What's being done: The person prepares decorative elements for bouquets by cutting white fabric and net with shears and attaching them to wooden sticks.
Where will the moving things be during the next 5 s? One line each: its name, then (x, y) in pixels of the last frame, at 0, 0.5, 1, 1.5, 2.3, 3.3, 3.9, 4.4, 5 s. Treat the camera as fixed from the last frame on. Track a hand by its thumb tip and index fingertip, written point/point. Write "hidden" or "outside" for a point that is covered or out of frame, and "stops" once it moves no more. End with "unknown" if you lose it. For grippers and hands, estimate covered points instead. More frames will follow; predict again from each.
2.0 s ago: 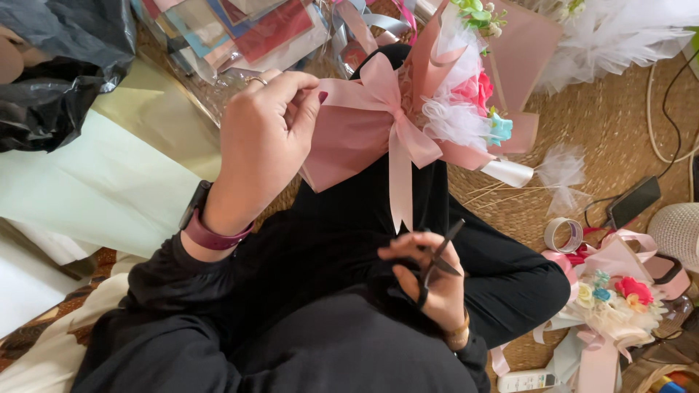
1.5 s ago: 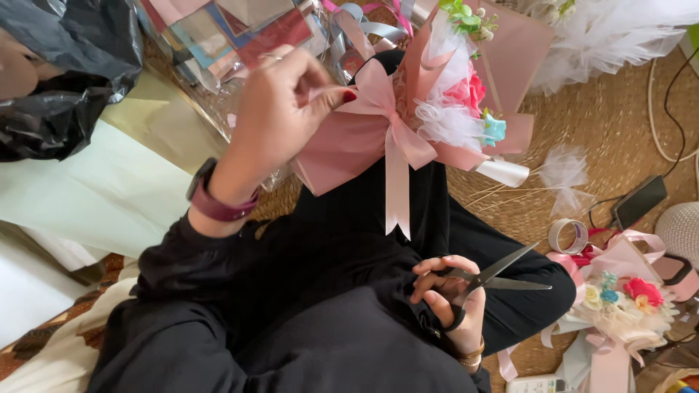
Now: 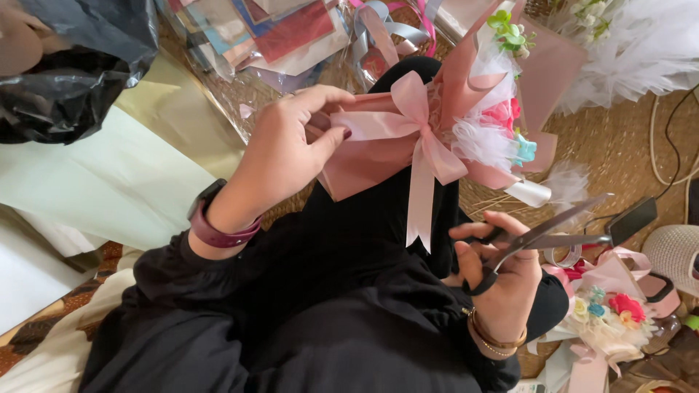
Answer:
pink wrapped bouquet with ribbon bow: (428, 127) (431, 126) (433, 125) (438, 121) (437, 119) (444, 115) stops
black-handled scissors: (518, 243) (516, 252) (508, 246) (439, 180) (423, 158) (414, 135) (485, 181) (481, 193) (440, 195)
left hand: (343, 135)/(357, 111) (360, 161)/(391, 138) (382, 152)/(394, 142) (380, 160)/(390, 132) (380, 154)/(387, 157) (375, 146)/(379, 137) (381, 167)/(376, 167) (381, 164)/(380, 160) (383, 141)/(389, 157)
right hand: (462, 251)/(489, 225) (458, 268)/(480, 234) (432, 252)/(460, 219) (382, 168)/(420, 141) (387, 157)/(406, 121) (432, 149)/(428, 112) (414, 171)/(454, 154) (412, 173)/(460, 158) (400, 163)/(439, 152)

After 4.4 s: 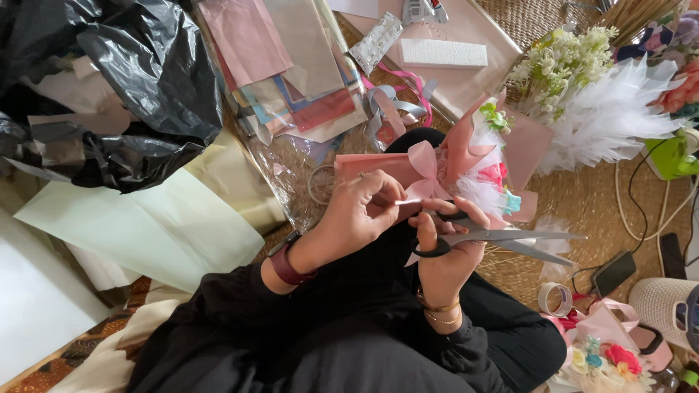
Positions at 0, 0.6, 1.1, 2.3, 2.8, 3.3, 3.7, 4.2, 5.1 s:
black-handled scissors: (481, 236) (447, 238) (462, 239) (445, 219) (436, 185) (451, 179) (451, 185) (447, 193) (429, 232)
left hand: (399, 212)/(399, 208) (401, 193)/(405, 206) (394, 209)/(391, 215) (391, 197)/(388, 198) (389, 188)/(393, 196) (386, 190)/(407, 180) (397, 189)/(403, 183) (397, 193)/(405, 190) (418, 187)/(422, 183)
right hand: (424, 219)/(462, 208) (413, 211)/(445, 203) (420, 232)/(455, 217) (419, 217)/(448, 193) (405, 200)/(426, 174) (411, 193)/(436, 173) (417, 199)/(445, 175) (415, 203)/(447, 183) (399, 254)/(426, 212)

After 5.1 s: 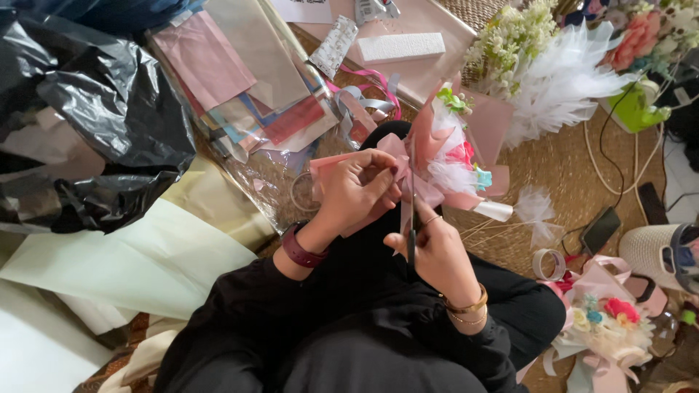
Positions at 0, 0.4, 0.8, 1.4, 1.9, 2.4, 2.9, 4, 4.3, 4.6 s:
black-handled scissors: (413, 218) (408, 211) stops
left hand: (394, 177)/(398, 172) (396, 177)/(399, 172) (399, 178)/(402, 173) (404, 178)/(404, 174) (402, 183)/(404, 177) (402, 182)/(405, 179) (397, 183)/(403, 183) stops
right hand: (387, 245)/(407, 200) (380, 240)/(394, 236) (382, 235)/(394, 229) (392, 237)/(395, 222) stops

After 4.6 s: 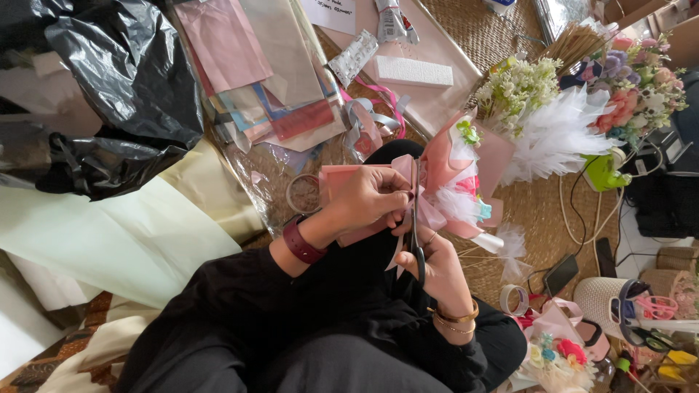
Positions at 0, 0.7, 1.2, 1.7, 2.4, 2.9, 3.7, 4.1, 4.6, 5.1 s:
right hand: (394, 259)/(398, 235) (394, 258)/(397, 236) (394, 262)/(398, 237) (394, 263)/(398, 239) (394, 264)/(398, 242) (399, 268)/(396, 249) (410, 271)/(394, 251) stops

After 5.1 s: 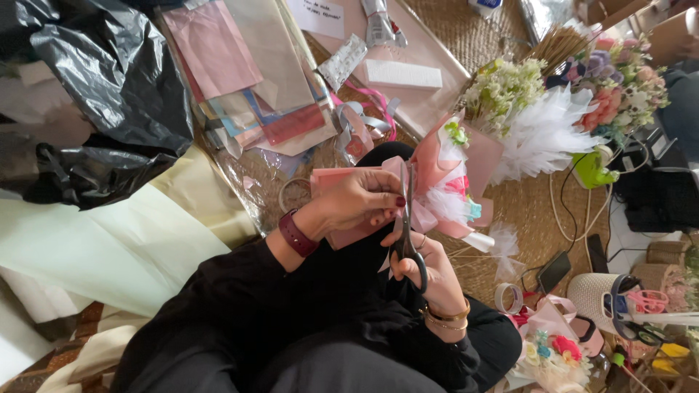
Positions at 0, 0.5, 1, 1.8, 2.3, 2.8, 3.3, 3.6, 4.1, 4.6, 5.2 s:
pink wrapped bouquet with ribbon bow: (415, 191) (412, 191) (410, 190) (411, 191) (411, 191) (411, 191) (411, 191) (416, 191) (405, 191) (402, 186) (409, 185)
black-handled scissors: (405, 229) (405, 227) (408, 221) (516, 272) (475, 281) (451, 271) (446, 266) (443, 260) (435, 250) stops
left hand: (406, 208)/(407, 204) (397, 203)/(394, 200) (399, 204)/(396, 201) (337, 142)/(340, 140) (295, 146)/(301, 145) (263, 165)/(268, 174) (309, 154)/(318, 142) (370, 219)/(367, 156) (354, 229)/(358, 174) (358, 231)/(358, 193) (357, 208)/(366, 193)
right hand: (399, 269)/(386, 248) (396, 262)/(380, 248) (391, 252)/(382, 244) (486, 314)/(467, 260) (462, 273)/(465, 270) (435, 264)/(443, 270) (431, 265)/(445, 267) (439, 263)/(447, 267) (433, 259)/(440, 259) stops

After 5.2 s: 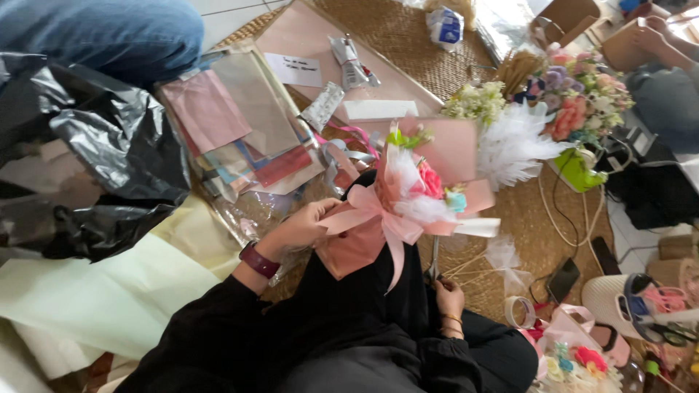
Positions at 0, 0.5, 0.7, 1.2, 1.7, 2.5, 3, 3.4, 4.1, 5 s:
pink wrapped bouquet with ribbon bow: (393, 207) (305, 111) (264, 111) (259, 149) stops
white tulle tuft on a wooden stick: (454, 241) (454, 241) (454, 241) (454, 241) (454, 241) (454, 241) (454, 241) (483, 239) (388, 217) (426, 228)
left hand: (345, 233)/(353, 218) (277, 185)/(274, 156) (261, 171)/(252, 155) (243, 190)/(216, 173) (228, 179)/(217, 159) (251, 161)/(257, 147) (378, 271)/(375, 228) (381, 267)/(384, 244) (417, 229)/(394, 250) (407, 252)/(400, 225)
right hand: (432, 279)/(440, 279) (436, 283)/(441, 282) (435, 282)/(440, 282) (432, 281)/(442, 280) (432, 280)/(442, 279) (497, 294)/(498, 295) (409, 235)/(415, 242) (473, 246)/(488, 250) (374, 282)/(371, 278) (422, 235)/(438, 231)

